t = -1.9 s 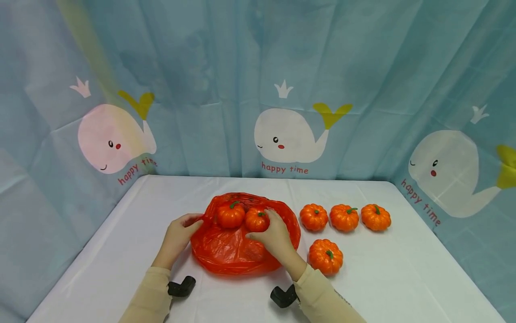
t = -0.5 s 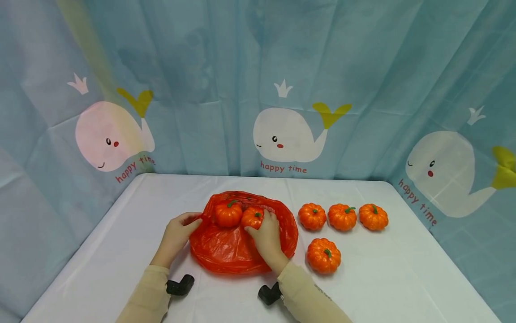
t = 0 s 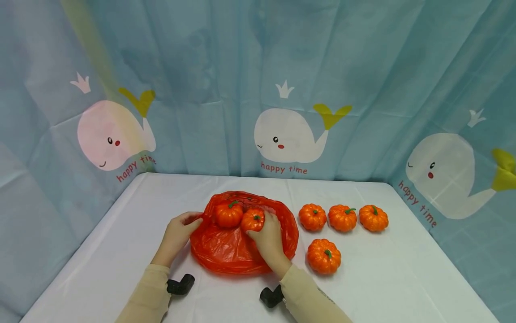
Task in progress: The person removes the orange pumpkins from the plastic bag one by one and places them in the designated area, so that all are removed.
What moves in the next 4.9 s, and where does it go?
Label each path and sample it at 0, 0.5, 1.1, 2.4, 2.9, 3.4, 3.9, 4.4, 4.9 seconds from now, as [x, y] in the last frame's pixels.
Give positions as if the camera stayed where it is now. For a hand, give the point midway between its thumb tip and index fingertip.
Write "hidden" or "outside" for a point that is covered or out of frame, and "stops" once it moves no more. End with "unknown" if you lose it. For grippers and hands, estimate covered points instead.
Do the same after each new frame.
small orange pumpkin: [253, 221] [253, 222] [253, 223] [262, 224] [268, 226] [281, 228] [293, 229] [309, 229] [324, 230]
right hand: [250, 222] [248, 222] [248, 223] [258, 224] [266, 226] [278, 229] [290, 229] [309, 230] [323, 231]

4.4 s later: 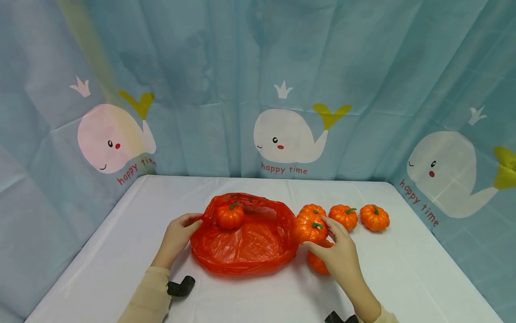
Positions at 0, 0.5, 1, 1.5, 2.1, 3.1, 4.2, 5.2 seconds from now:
small orange pumpkin: [310, 230] [324, 231] [339, 232] [355, 237] [363, 240] [364, 246] [359, 252] [359, 253]
right hand: [309, 231] [323, 232] [340, 234] [356, 238] [365, 240] [367, 248] [362, 252] [364, 245]

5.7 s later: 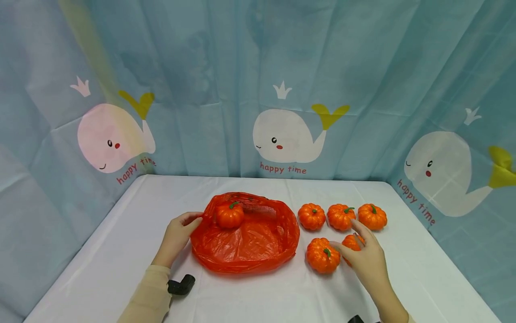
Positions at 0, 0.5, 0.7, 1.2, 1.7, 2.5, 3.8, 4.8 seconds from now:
right hand: [338, 232] [293, 224] [279, 221] [250, 218] [235, 214] [227, 213] stops

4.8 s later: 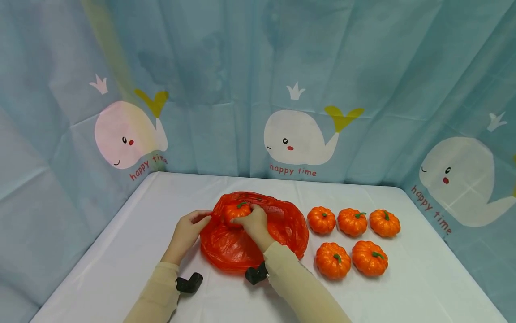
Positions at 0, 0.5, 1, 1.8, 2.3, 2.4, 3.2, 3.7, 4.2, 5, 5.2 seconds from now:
small orange pumpkin: [238, 214] [239, 215] [244, 216] [259, 219] [267, 220] [268, 219] [278, 219] [290, 215] [306, 215] [344, 222] [352, 224]
right hand: [235, 213] [237, 214] [242, 216] [257, 219] [265, 220] [266, 220] [277, 220] [292, 216] [309, 215] [349, 223] [357, 225]

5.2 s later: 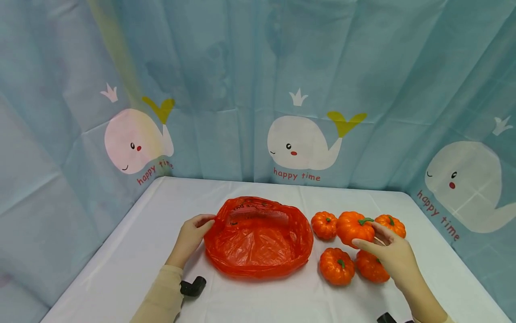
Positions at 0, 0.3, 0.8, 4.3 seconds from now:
small orange pumpkin: [356, 229] [364, 231] [386, 234] hidden
right hand: [361, 230] [371, 233] [396, 235] unknown

